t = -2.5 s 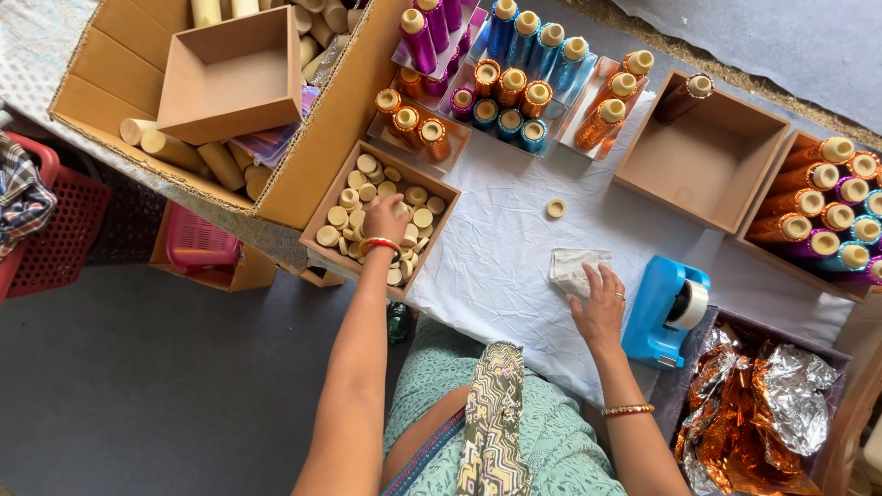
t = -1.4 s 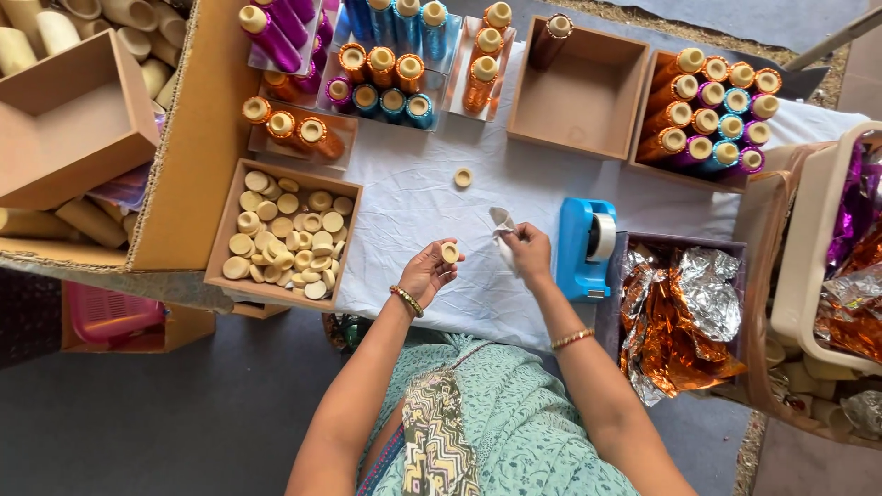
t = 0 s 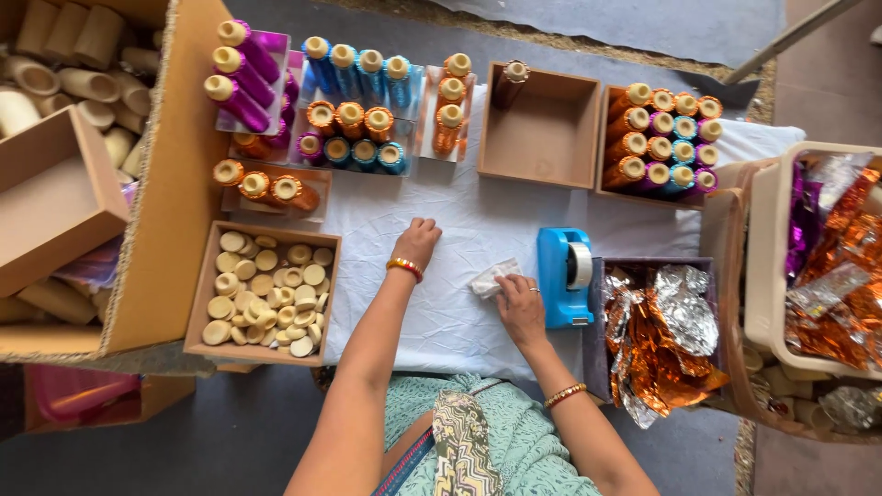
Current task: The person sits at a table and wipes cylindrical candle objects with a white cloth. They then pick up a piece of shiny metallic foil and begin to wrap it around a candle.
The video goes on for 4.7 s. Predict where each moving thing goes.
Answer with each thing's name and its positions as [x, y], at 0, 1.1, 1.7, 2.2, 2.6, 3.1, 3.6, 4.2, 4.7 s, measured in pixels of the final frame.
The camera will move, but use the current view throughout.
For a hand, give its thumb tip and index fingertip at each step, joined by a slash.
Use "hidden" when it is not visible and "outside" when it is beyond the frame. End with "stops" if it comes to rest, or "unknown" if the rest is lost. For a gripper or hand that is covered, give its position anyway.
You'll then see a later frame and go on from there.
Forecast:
white cloth: [493, 278] [499, 284] [505, 287] [502, 282] [500, 270] [488, 226] [484, 240] [483, 236] [466, 259]
plain beige cylinder candle: hidden hidden [191, 113] [147, 120] [377, 216] [475, 266] [467, 279] [462, 268] [449, 245]
left hand: [429, 239]/[437, 237] [165, 138]/[160, 117] [199, 130]/[202, 123] [161, 134]/[130, 118] [364, 222]/[376, 203] [465, 259]/[474, 253] [445, 257]/[463, 244] [453, 257]/[456, 251] [436, 242]/[434, 226]
right hand: [501, 296]/[497, 282] [486, 301]/[493, 272] [483, 308]/[490, 274] [488, 304]/[490, 274] [509, 281]/[501, 262] [487, 254]/[498, 221] [483, 257]/[492, 227] [477, 254]/[477, 233] [457, 275]/[467, 246]

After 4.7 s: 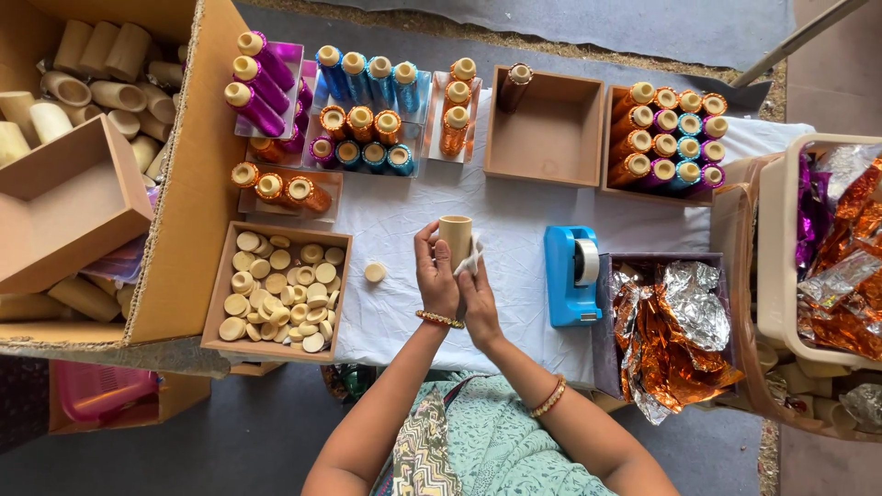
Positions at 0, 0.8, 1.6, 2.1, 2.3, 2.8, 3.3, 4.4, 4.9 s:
white cloth: [471, 258] [490, 220] [488, 222] [485, 221] [487, 223] [497, 225] [489, 237] [493, 233] [445, 255]
plain beige cylinder candle: [455, 244] [474, 262] [478, 266] [476, 273] [475, 267] [480, 269] [472, 243] [471, 259] [476, 257]
left hand: [442, 241]/[439, 226] [458, 250]/[462, 232] [453, 254]/[467, 240] [461, 258]/[464, 242] [485, 265]/[464, 240] [474, 262]/[471, 243] [459, 246]/[457, 227] [452, 245]/[465, 239] [443, 255]/[461, 251]
right hand: [463, 273]/[472, 245] [491, 241]/[491, 223] [501, 241]/[490, 211] [499, 239]/[486, 221] [504, 240]/[475, 239] [500, 247]/[497, 221] [480, 260]/[485, 237] [492, 258]/[470, 248] [453, 283]/[489, 238]

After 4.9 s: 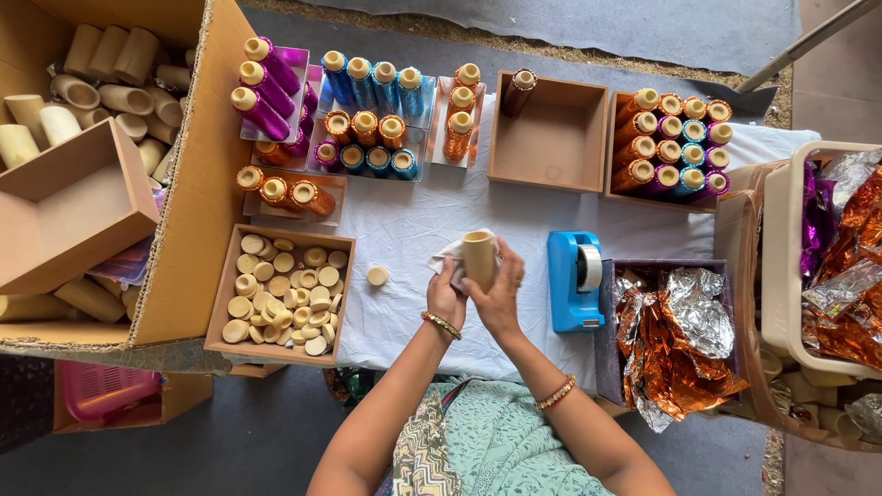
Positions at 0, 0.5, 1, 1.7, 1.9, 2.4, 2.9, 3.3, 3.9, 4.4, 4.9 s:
white cloth: [448, 259] [459, 236] [463, 269] [426, 241] [468, 248] [434, 245] [437, 248] [450, 251] [456, 249] [421, 253] [430, 261]
plain beige cylinder candle: [478, 260] [494, 265] [473, 263] [457, 244] [460, 248] [452, 251] [453, 259] [452, 259] [452, 261] [451, 262] [463, 266]
left hand: [446, 259]/[463, 255] [450, 254]/[465, 261] [465, 295]/[465, 242] [427, 247]/[424, 229] [476, 266]/[477, 235] [443, 249]/[439, 232] [457, 264]/[458, 241] [478, 261]/[476, 241] [480, 258]/[475, 236] [439, 260]/[436, 244] [466, 271]/[467, 250]
right hand: [456, 287]/[492, 242] [492, 260]/[514, 240] [484, 259]/[484, 264] [478, 250]/[483, 247] [486, 263]/[481, 252] [468, 258]/[470, 256] [468, 271]/[476, 270] [474, 262]/[480, 268] [473, 261]/[477, 262] [463, 271]/[468, 270] [477, 279]/[484, 277]

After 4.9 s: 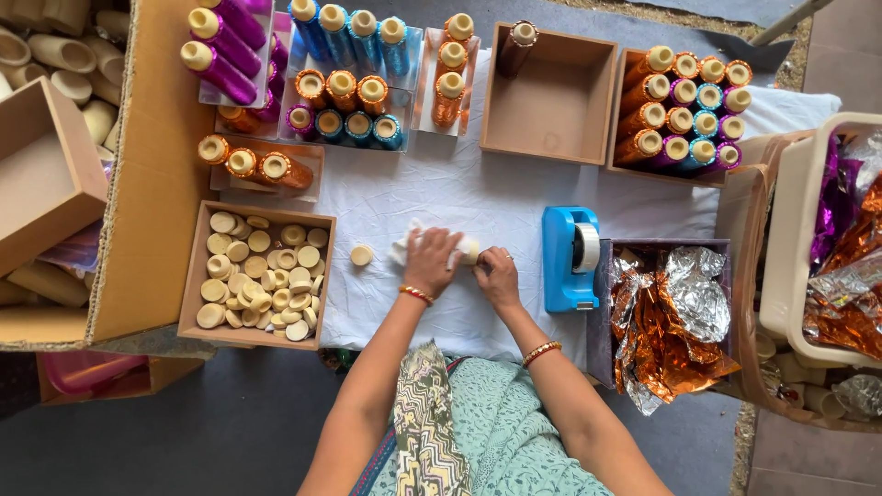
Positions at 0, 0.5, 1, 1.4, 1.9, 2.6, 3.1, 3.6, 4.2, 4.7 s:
white cloth: [425, 245] [444, 237] [430, 247] [411, 251] [435, 247] [456, 237] [453, 225] [444, 217] [448, 230] [452, 221]
plain beige cylinder candle: [459, 251] [457, 252] [454, 252] [452, 253] [463, 244] [477, 232] [469, 245] [462, 256] [458, 266] [465, 257]
left hand: [462, 256]/[464, 234] [485, 245]/[487, 226] [475, 245]/[470, 221] [452, 255]/[450, 231] [490, 244]/[487, 235] [446, 231]/[459, 223] [451, 231]/[443, 216] [441, 227]/[442, 214] [442, 231]/[448, 223] [444, 220]/[452, 211]
right hand: [473, 265]/[481, 263] [481, 244]/[482, 248] [470, 247]/[472, 243] [467, 266]/[475, 261] [484, 243]/[485, 254] [458, 243]/[488, 218] [473, 264]/[473, 230] [454, 276]/[459, 244] [446, 279]/[450, 250] [456, 271]/[465, 237]

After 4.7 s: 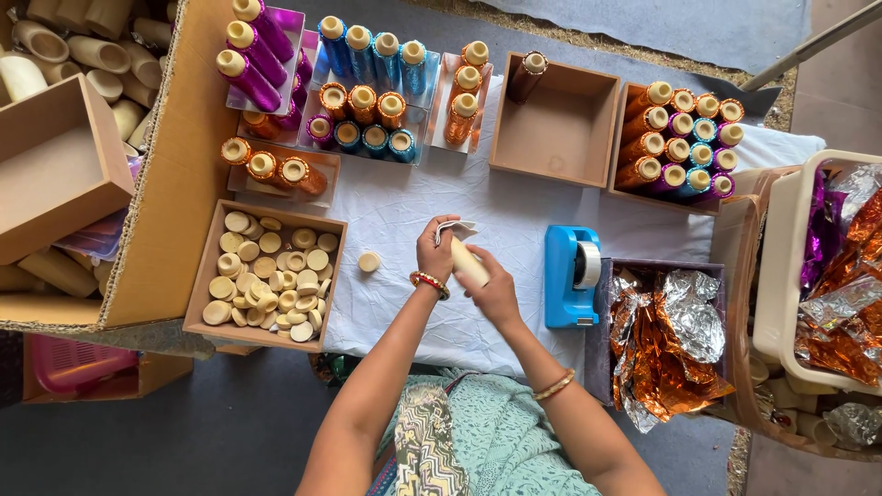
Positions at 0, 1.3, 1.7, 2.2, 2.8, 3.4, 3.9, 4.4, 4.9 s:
white cloth: [456, 229] [462, 228] [460, 223] [461, 225] [464, 228] [464, 231] [476, 231] [457, 276] [380, 256]
plain beige cylinder candle: [467, 263] [471, 267] [475, 262] [471, 264] [476, 268] [470, 266] [485, 265] [476, 251] [505, 249]
small round beige cap: [368, 260] [368, 260] [368, 260] [368, 260] [368, 260] [368, 260] [368, 260] [368, 260] [408, 260]
left hand: [449, 228]/[457, 219] [457, 227]/[465, 219] [453, 228]/[458, 215] [453, 223]/[460, 213] [458, 227]/[466, 220] [456, 230]/[464, 224] [476, 262]/[480, 231] [467, 275]/[460, 263] [381, 274]/[389, 251]
right hand: [459, 276]/[469, 244] [479, 260]/[464, 257] [480, 260]/[469, 250] [462, 275]/[474, 245] [481, 268]/[464, 257] [462, 279]/[471, 247] [479, 275]/[494, 238] [484, 246]/[491, 241] [508, 253]/[536, 231]

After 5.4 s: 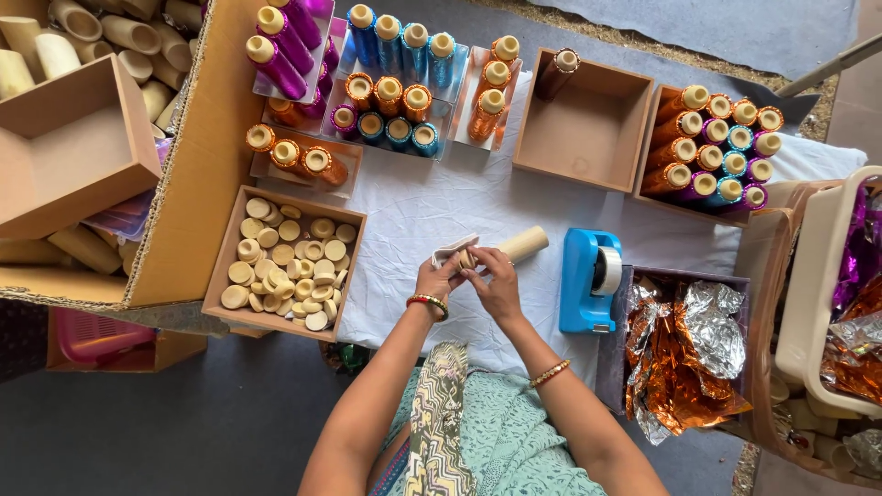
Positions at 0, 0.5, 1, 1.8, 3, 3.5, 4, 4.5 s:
white cloth: [453, 251] [428, 232] [405, 237] [484, 245] [467, 246] [470, 251] [469, 258] [479, 269]
small round beige cap: [467, 258] [488, 258] [479, 257] hidden hidden hidden [485, 253] hidden
left hand: [457, 251]/[461, 247] [432, 247]/[434, 232] [394, 241]/[405, 217] [462, 236]/[482, 231] [471, 242]/[479, 235] [461, 239]/[470, 236] [478, 243]/[475, 235] [476, 245]/[480, 245]
right hand: [461, 271]/[467, 248] [482, 260]/[486, 244] [478, 260]/[481, 243] [476, 266]/[472, 258] [478, 254]/[482, 238] [477, 257]/[474, 235] [478, 265]/[490, 246] [481, 255]/[491, 237]

